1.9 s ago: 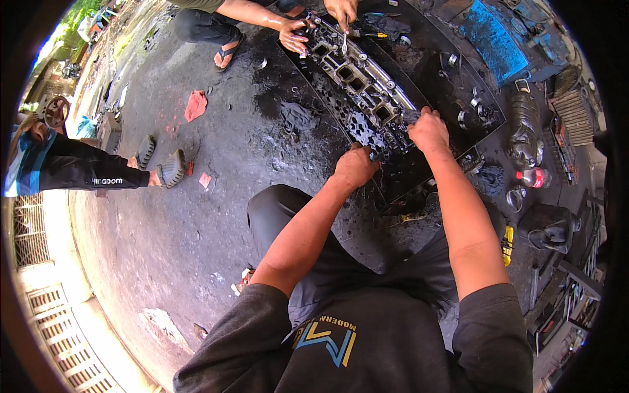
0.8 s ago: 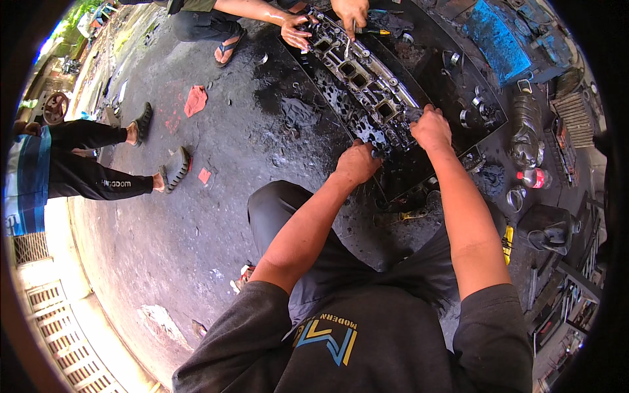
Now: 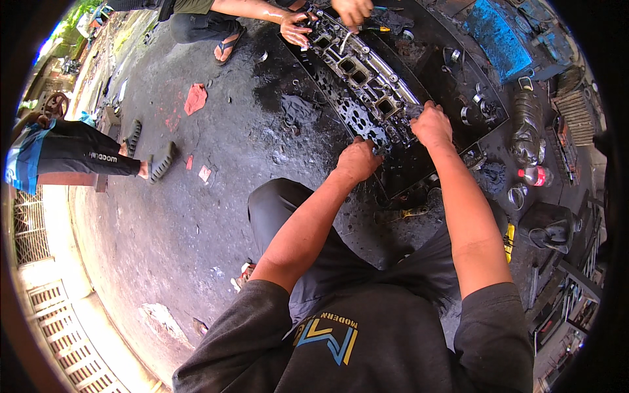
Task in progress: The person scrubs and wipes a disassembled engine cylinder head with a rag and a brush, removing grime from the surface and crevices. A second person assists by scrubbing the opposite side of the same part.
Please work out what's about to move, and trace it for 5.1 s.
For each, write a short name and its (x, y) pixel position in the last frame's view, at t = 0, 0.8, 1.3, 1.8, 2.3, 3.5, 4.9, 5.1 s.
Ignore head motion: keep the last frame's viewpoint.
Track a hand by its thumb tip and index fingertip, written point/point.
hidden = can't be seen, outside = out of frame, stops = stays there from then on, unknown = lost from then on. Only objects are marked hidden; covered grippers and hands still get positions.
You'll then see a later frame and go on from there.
dark grey rag: (415, 112) (414, 111) (415, 111) hidden hidden (412, 110) (366, 88) (365, 90)
left hand: (380, 158)/(369, 151) (381, 160)/(369, 151) (379, 163)/(368, 154) (447, 40)/(440, 29) (452, 50)/(440, 34) (391, 161)/(367, 137) (419, 138)/(386, 126) (418, 143)/(388, 129)
right hand: (417, 120)/(429, 108) (417, 119)/(429, 108) (416, 118)/(429, 107) (411, 112)/(423, 102) (409, 112)/(419, 102) (414, 118)/(427, 106) (382, 101)/(366, 92) (380, 99)/(363, 89)

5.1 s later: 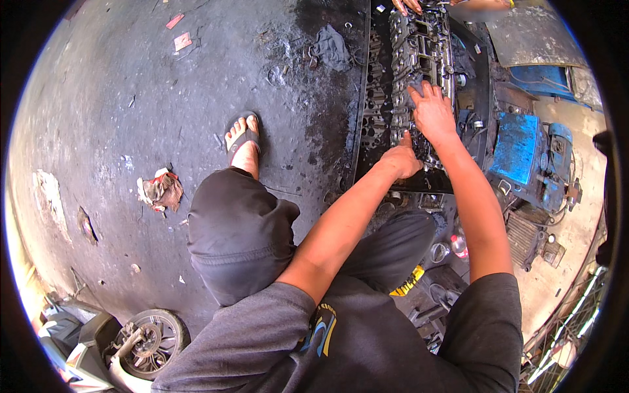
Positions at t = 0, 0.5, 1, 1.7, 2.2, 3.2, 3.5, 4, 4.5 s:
dark grey rag: (416, 91) (437, 94) (422, 92) (420, 84) (418, 86) (427, 95) (412, 113) (418, 102) (451, 138)
left hand: (419, 166)/(399, 132) (424, 165)/(403, 132) (424, 166)/(401, 130) (425, 167)/(401, 130) (422, 168)/(402, 131) (421, 168)/(399, 130) (425, 168)/(404, 138) (424, 168)/(406, 144) (418, 161)/(398, 130)
right hand: (421, 109)/(414, 90) (439, 100)/(438, 89) (421, 113)/(418, 91) (424, 101)/(416, 79) (410, 104)/(416, 95) (433, 103)/(429, 89) (405, 121)/(415, 102) (409, 120)/(414, 111) (456, 125)/(466, 119)

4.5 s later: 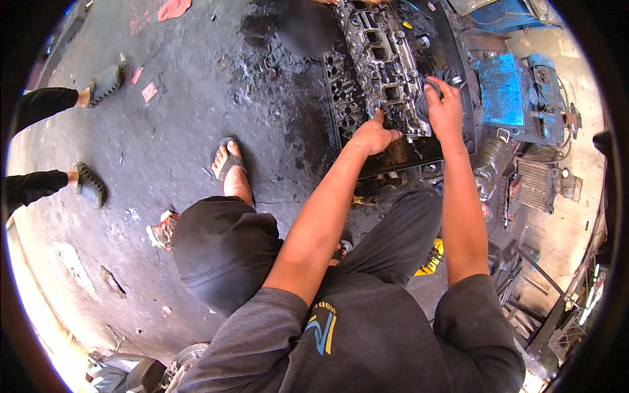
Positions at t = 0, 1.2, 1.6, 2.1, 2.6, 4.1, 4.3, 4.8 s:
left hand: (400, 135)/(372, 111) (364, 103)/(354, 94) (372, 99)/(360, 100) (369, 99)/(357, 86) (367, 98)/(357, 96) (393, 61)/(381, 45) (387, 61)/(384, 43) (381, 59)/(383, 42)
right hand: (424, 86)/(435, 77) (416, 95)/(426, 95) stops

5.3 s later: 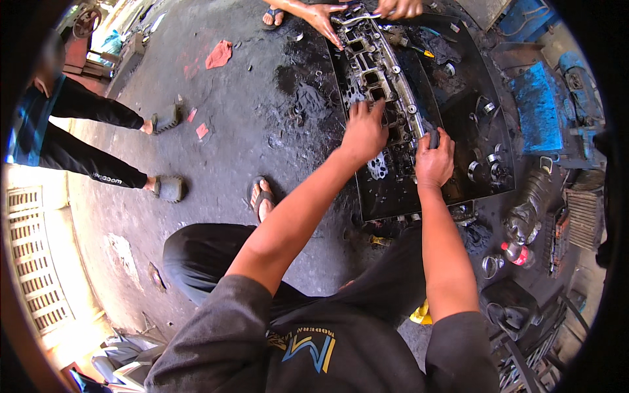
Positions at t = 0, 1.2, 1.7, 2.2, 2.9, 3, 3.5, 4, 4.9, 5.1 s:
dark grey rag: (432, 138) (422, 102) (408, 80) (410, 81) (405, 90) (421, 110) (426, 135) (436, 133) (415, 114) (416, 127)
left hand: (384, 128)/(379, 100) (394, 144)/(390, 137) (394, 143)/(391, 138) (393, 145)/(390, 140) (393, 144)/(392, 138) (393, 144)/(391, 138) (389, 142)/(386, 136) stops
right hand: (428, 134)/(440, 130) (420, 108)/(420, 92) (408, 94)/(411, 80) (412, 97)/(410, 79) (419, 98)/(413, 85) (429, 120)/(424, 103) (425, 144)/(435, 130) (432, 129)/(440, 130) (415, 129)/(416, 118) (426, 141)/(420, 126)

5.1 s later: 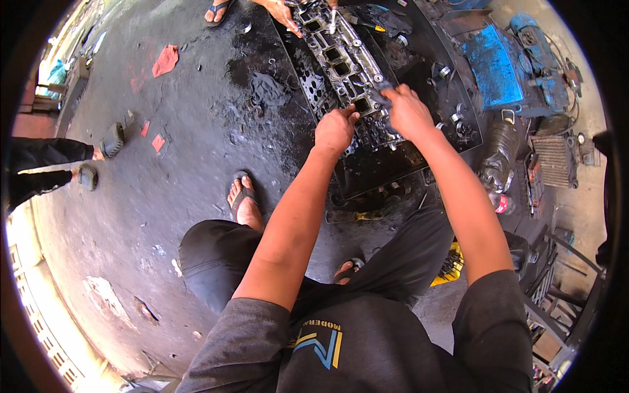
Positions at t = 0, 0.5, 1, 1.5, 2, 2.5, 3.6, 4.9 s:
left hand: (357, 114)/(352, 109) (359, 114)/(356, 111) (359, 114)/(354, 110) (359, 132)/(343, 108) (332, 144)/(326, 113) (329, 160)/(322, 132) (466, 98)/(457, 71) (336, 122)/(342, 93)
right hand: (395, 108)/(387, 94) (395, 108)/(383, 86) (392, 108)/(390, 90) (389, 120)/(401, 107) (387, 117)/(397, 105) (388, 119)/(401, 105) (388, 115)/(402, 100) (384, 118)/(392, 108)

